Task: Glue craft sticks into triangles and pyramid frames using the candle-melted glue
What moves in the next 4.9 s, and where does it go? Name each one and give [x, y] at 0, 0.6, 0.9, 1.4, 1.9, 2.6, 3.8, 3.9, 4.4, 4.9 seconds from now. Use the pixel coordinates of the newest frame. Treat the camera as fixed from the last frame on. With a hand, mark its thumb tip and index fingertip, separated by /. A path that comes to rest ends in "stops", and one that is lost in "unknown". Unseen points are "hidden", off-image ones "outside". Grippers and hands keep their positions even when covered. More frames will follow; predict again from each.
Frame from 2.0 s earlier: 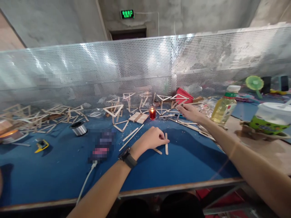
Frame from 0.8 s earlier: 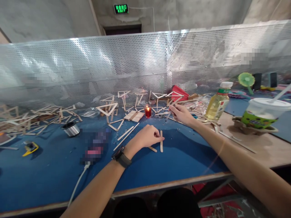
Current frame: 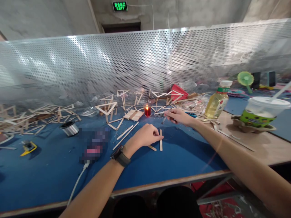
translucent hot glue stick: [165, 119] [165, 119] [165, 120] [163, 123] [162, 125] [162, 125] [162, 125] [163, 125] [163, 125] [164, 121]
right hand: [164, 111]/[166, 118] [164, 112]/[166, 119] [163, 113]/[166, 121] [161, 117]/[164, 124] [160, 119]/[165, 125] [161, 125]/[166, 127] [161, 125]/[164, 126] [161, 125]/[165, 126] [163, 128]/[163, 127] [165, 122]/[165, 123]

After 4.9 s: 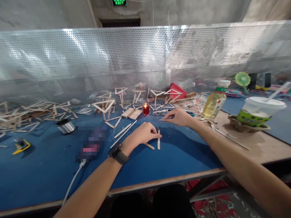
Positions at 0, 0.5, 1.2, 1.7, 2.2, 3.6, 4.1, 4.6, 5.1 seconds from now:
single wooden craft stick: [159, 139] [159, 139] [165, 139] [168, 133] [160, 126] stops
V-shaped pair of glued craft sticks: [150, 146] [150, 146] [142, 140] [141, 142] [147, 133] stops
left hand: [165, 136]/[154, 141] [150, 123]/[144, 129] [150, 133]/[146, 134] [149, 134]/[147, 136] [152, 124]/[149, 127] [153, 123]/[152, 125] [153, 123]/[152, 126] stops
right hand: [163, 121]/[164, 121] [165, 117]/[167, 117] [160, 138]/[170, 138] [164, 133]/[167, 133] [157, 126]/[159, 126] [157, 127]/[158, 128] stops

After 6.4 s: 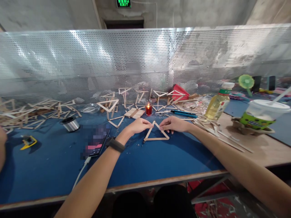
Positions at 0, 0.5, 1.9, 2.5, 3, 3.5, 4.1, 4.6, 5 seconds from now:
single wooden craft stick: [162, 130] [161, 132] [161, 132] [161, 121] [161, 117] stops
V-shaped pair of glued craft sticks: [151, 136] hidden [151, 136] [152, 127] stops
right hand: [159, 129]/[158, 130] [159, 128]/[160, 131] [160, 124]/[165, 125] [159, 119]/[159, 122] [161, 116]/[159, 117] [160, 116]/[157, 116] [162, 114]/[159, 116] [161, 115]/[157, 116] [160, 116]/[159, 119]

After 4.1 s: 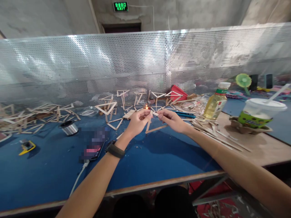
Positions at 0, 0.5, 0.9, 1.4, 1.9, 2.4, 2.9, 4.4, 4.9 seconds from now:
single wooden craft stick: [159, 118] [160, 118] [160, 119] [160, 122] [159, 123] [156, 126] [155, 130] stops
V-shaped pair of glued craft sticks: [151, 127] [151, 127] [150, 128] [150, 128] [149, 129] [148, 132] [148, 134] [146, 134] [150, 133]
left hand: [153, 115]/[153, 114] [152, 114]/[153, 113] [152, 114]/[154, 114] [153, 115]/[153, 116] [153, 115]/[153, 117] [151, 121]/[151, 122] [154, 127]/[152, 126] [150, 126]/[150, 127] [156, 136]/[155, 136]
right hand: [159, 115]/[157, 118] [158, 117]/[155, 118] [158, 118]/[157, 121] [157, 121]/[157, 124] [156, 121]/[157, 125] [158, 124]/[164, 129] [164, 120]/[164, 123] [155, 129]/[160, 131] [158, 130]/[165, 135]

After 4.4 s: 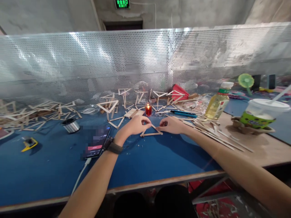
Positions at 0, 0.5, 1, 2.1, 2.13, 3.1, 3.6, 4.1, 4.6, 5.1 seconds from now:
single wooden craft stick: [156, 129] [158, 128] [158, 128] [157, 128] [157, 128] [158, 127] [156, 127] [159, 121] [164, 121] [165, 123]
V-shaped pair of glued craft sticks: [148, 133] [151, 132] [152, 132] [151, 132] [151, 132] [151, 132] [151, 131] [152, 125] [155, 125] [156, 128]
left hand: [152, 125]/[151, 126] [157, 135]/[156, 135] stops
right hand: [157, 128]/[161, 130] [160, 129]/[166, 134] [160, 131]/[166, 134] [159, 132]/[163, 131] [159, 132]/[164, 132] [159, 127]/[164, 131] [159, 129]/[161, 129] [158, 120]/[159, 122] [160, 116]/[160, 118] [159, 117]/[159, 120]

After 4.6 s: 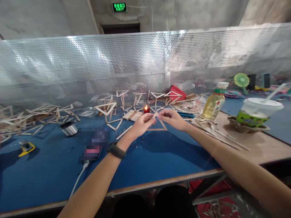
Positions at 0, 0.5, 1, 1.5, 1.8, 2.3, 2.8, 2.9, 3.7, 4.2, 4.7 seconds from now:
single wooden craft stick: [161, 122] [163, 124] [163, 124] [163, 125] [163, 125] [162, 125] [160, 126] [160, 127] [158, 129] stops
V-shaped pair of glued craft sticks: [153, 127] [154, 130] [154, 130] [154, 131] [154, 131] [153, 131] [152, 132] stops
translucent hot glue stick: hidden hidden hidden hidden hidden hidden hidden hidden [168, 114] [153, 94] [148, 100]
left hand: [156, 118]/[155, 117] [156, 117]/[155, 117] [155, 117]/[156, 118] [155, 117]/[155, 119] [155, 118]/[156, 119] [154, 120]/[154, 121] [153, 122]/[153, 124] [153, 123]/[153, 125] [151, 130]/[150, 129] stops
right hand: [158, 117]/[158, 119] [157, 118]/[157, 121] [156, 119]/[156, 121] [156, 120]/[157, 122] [157, 120]/[157, 122] [157, 118]/[157, 121] [159, 123]/[160, 125] [160, 122]/[161, 124] [167, 116]/[169, 119] [152, 93]/[153, 95] [149, 94]/[150, 100]

